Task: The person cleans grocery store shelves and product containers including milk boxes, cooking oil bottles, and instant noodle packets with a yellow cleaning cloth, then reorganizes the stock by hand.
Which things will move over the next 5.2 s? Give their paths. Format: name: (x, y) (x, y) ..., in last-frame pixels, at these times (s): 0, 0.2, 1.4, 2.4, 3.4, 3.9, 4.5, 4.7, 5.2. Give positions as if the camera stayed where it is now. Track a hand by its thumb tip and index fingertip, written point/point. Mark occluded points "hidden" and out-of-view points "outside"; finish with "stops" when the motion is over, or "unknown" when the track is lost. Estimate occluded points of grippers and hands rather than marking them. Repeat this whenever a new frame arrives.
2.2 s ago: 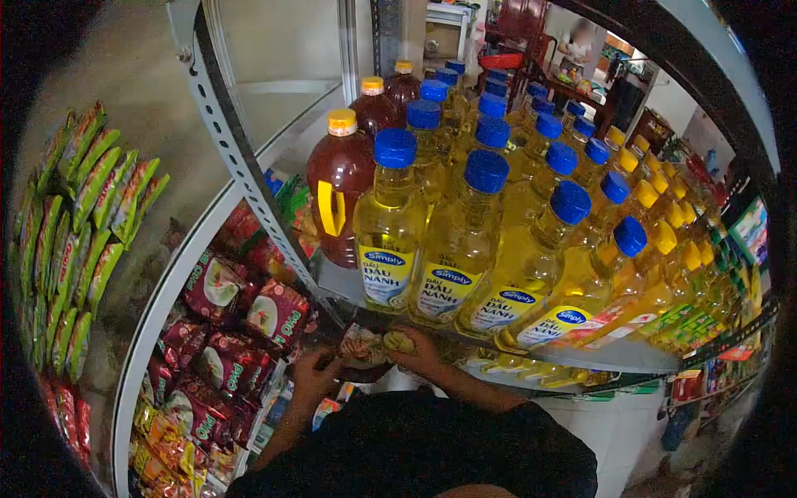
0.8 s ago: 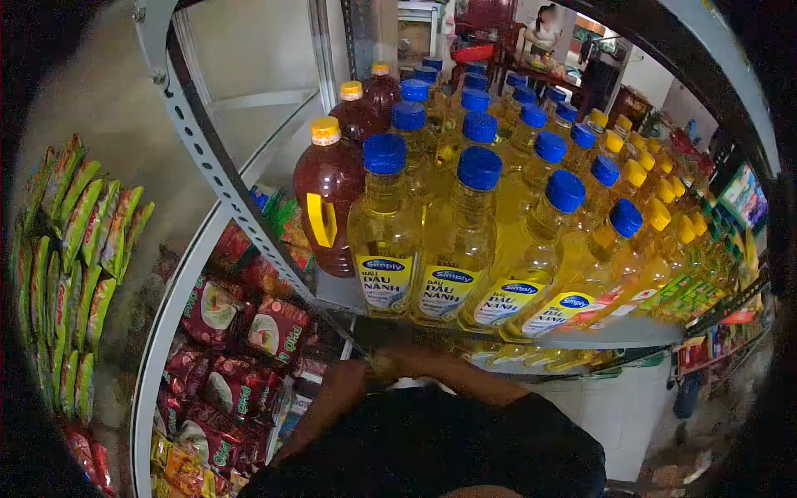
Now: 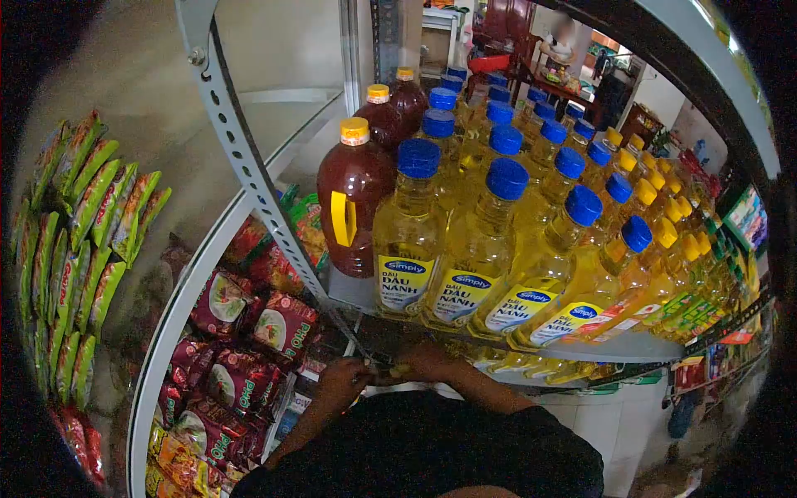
yellow cleaning cloth: (398, 370) (400, 368) (395, 366) (395, 366) (366, 360) (376, 348) (383, 338) (391, 384) hidden
maroon pho noodle packet: (377, 372) (379, 372) (369, 378) (367, 378) (370, 389) (373, 386) (368, 367) (348, 366) (291, 344)
left hand: (370, 380)/(367, 371) (370, 380)/(366, 375) (349, 383)/(347, 379) (356, 394)/(347, 360) (354, 384)/(363, 370) (360, 390)/(354, 364) (360, 379)/(355, 360) (350, 376)/(343, 359) (294, 368)/(290, 358)
right hand: (398, 377)/(391, 358) (403, 378)/(398, 361) (399, 376)/(388, 363) (384, 384)/(371, 362) (361, 371)/(353, 346) (366, 366)/(357, 365) (395, 333)/(372, 341) (380, 349)/(363, 356) (411, 338)/(398, 355)

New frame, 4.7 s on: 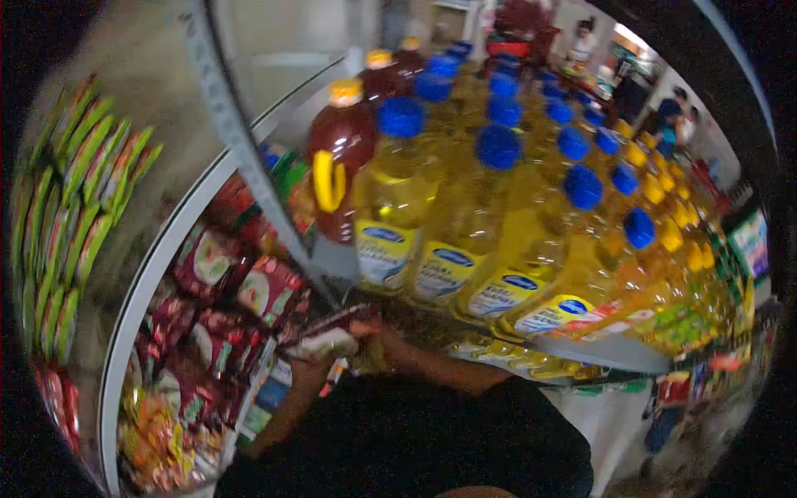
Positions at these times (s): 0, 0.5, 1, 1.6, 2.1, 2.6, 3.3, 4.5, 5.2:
yellow cleaning cloth: (369, 359) hidden hidden hidden (342, 399) (294, 468) (393, 365) (321, 406) (309, 358)
maroon pho noodle packet: (326, 336) (271, 308) (260, 286) (262, 277) stops
maroon pho noodle packet: (187, 390) (187, 390) (187, 390) (187, 390) (187, 390) (187, 390) (191, 389) (295, 384) (303, 400)
left hand: (327, 346)/(322, 328) (271, 333)/(269, 323) (256, 305)/(255, 296) (277, 305)/(247, 322) (309, 430)/(296, 406) outside/(262, 494) (181, 416)/(187, 416) (317, 420)/(318, 407) (290, 426)/(294, 423)
right hand: (360, 321)/(343, 327) (394, 314)/(380, 330) (414, 302)/(404, 317) (363, 324)/(361, 340) (320, 390)/(323, 404) (268, 447)/(271, 462) (393, 348)/(386, 358) (316, 417)/(294, 404) (305, 354)/(297, 332)

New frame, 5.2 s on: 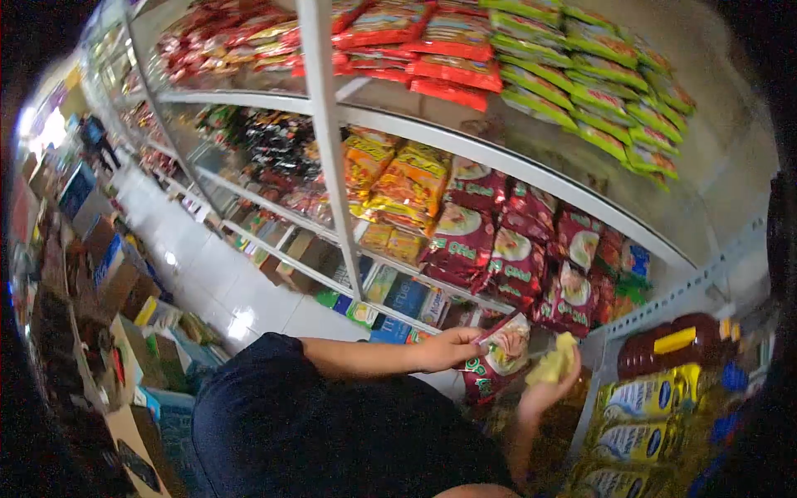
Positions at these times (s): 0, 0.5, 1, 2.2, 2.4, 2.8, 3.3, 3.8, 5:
yellow cleaning cloth: (552, 361) (474, 348) (498, 330) (507, 333) (502, 342) (494, 358) (468, 373) (471, 372) (481, 385)
maroon pho noodle packet: (498, 356) (490, 317) (495, 340) (464, 350) (468, 344) (471, 377) (465, 391) (448, 228) (463, 236)
left hand: (486, 350)/(487, 353) (478, 328)/(482, 330) (489, 335)/(497, 334) (457, 336)/(462, 327) (450, 332)/(454, 324) (445, 368)/(453, 364) (443, 372)/(452, 371) (413, 213)/(412, 210) (409, 176)/(411, 182)
right hand: (559, 359)/(573, 347) (476, 352)/(486, 332) (495, 344)/(516, 324) (503, 341)/(518, 331) (478, 333)/(484, 323) (485, 347)/(486, 340) (452, 364)/(451, 356) (477, 370)/(480, 370) (493, 377)/(485, 379)

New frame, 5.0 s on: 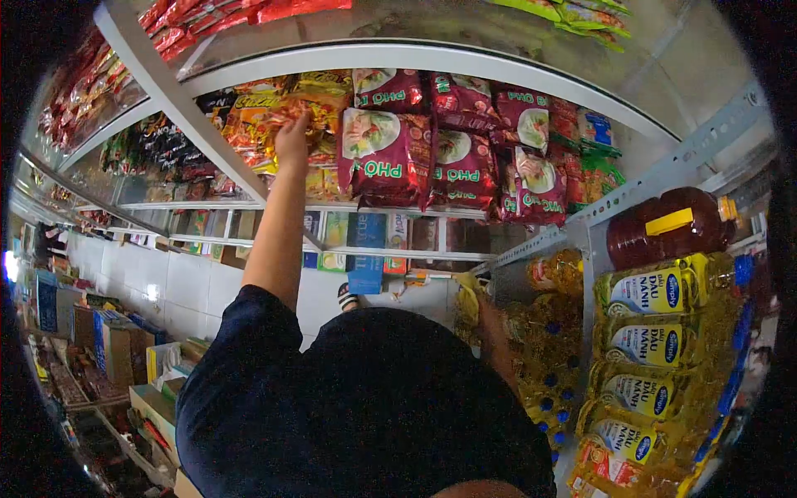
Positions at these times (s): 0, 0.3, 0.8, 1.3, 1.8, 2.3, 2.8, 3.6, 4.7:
yellow cleaning cloth: (468, 301) (470, 296) (473, 269) (445, 284) (456, 293) (501, 279) (575, 294) (559, 284) (504, 240)
orange and yellow SiuKay noodle packet: (305, 115) (269, 123) (304, 154) (457, 235) (497, 243) (483, 284) (507, 298) (519, 271) (451, 246)
left hand: (305, 113)/(311, 118) (281, 134)/(278, 127) (276, 190)/(276, 171) (423, 247)/(425, 248) (471, 266)/(473, 256) (462, 281)/(461, 286) (511, 290)/(501, 288) (491, 258)/(500, 237) (443, 239)/(440, 210)
right hand: (477, 291)/(470, 293) (482, 292)/(469, 289) (472, 276)/(484, 254) (453, 294)/(464, 268) (464, 299)/(483, 278) (496, 291)/(532, 266) (555, 311)/(586, 294) (560, 296)/(554, 276) (476, 269)/(479, 248)

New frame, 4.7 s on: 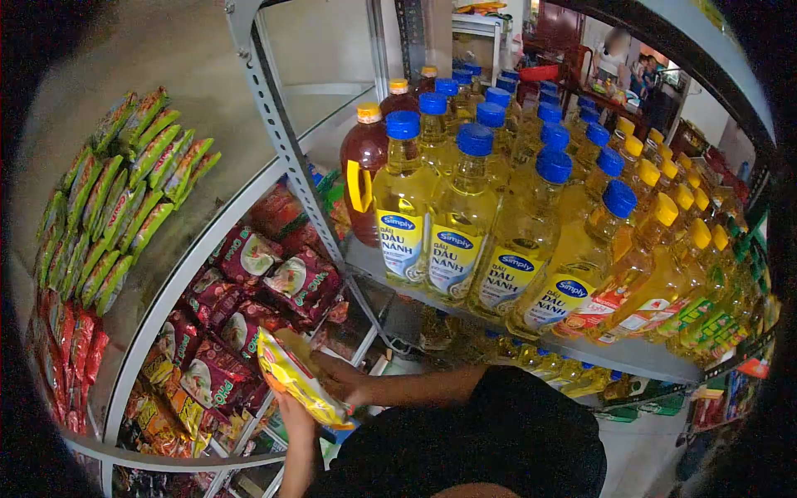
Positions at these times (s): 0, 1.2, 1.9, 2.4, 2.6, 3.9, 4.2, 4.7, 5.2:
yellow cleaning cloth: (299, 349) (298, 398) (335, 349) (340, 364) (344, 361) (348, 369) (347, 369) (352, 361) (348, 347)
orange and yellow SiuKay noodle packet: (299, 380) (270, 401) (186, 413) (169, 405) (178, 399) stops
lime green noodle packet: hidden hidden hidden hidden hidden hidden (39, 291) (53, 234) (68, 350)
left hand: (286, 384)/(270, 371) (265, 416)/(233, 402) (191, 427)/(180, 422) (176, 402)/(171, 419) (194, 400)/(183, 411) (226, 404)/(181, 399) (119, 373)/(83, 362) (49, 248)/(40, 252) (76, 374)/(66, 371)
right hand: (307, 381)/(295, 370) (304, 406)/(284, 382) (346, 356)/(338, 339) (347, 367)/(340, 351) (352, 364)/(347, 349) (356, 370)/(349, 361) (354, 370)/(346, 361) (360, 365)/(355, 355) (358, 355)/(351, 337)

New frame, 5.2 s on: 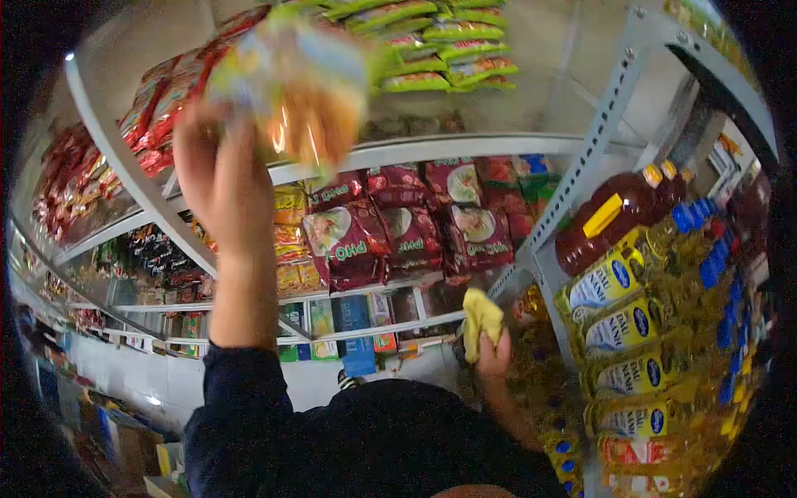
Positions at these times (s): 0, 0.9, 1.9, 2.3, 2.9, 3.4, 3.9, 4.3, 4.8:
yellow cleaning cloth: (481, 320) (410, 354) (459, 328) (470, 324) (459, 303) (479, 294) (468, 322) (445, 321) (424, 320)
lime green noodle packet: (296, 90) (484, 311) (451, 341) (462, 323) (456, 346) (437, 337) (442, 330) (399, 301) (373, 305)
left hand: (242, 124)/(228, 110) (430, 311)/(434, 299) (418, 295)/(422, 293) (427, 306)/(420, 282) (452, 316)/(460, 315) (438, 321)/(440, 309) (442, 327)/(445, 322) (379, 274)/(397, 270) (350, 275)/(375, 273)
right hand: (483, 333)/(489, 315) (427, 348)/(433, 324) (452, 345)/(451, 321) (462, 335)/(467, 317) (457, 320)/(468, 294) (469, 308)/(481, 285) (471, 327)/(462, 312) (441, 332)/(449, 310) (418, 333)/(429, 304)

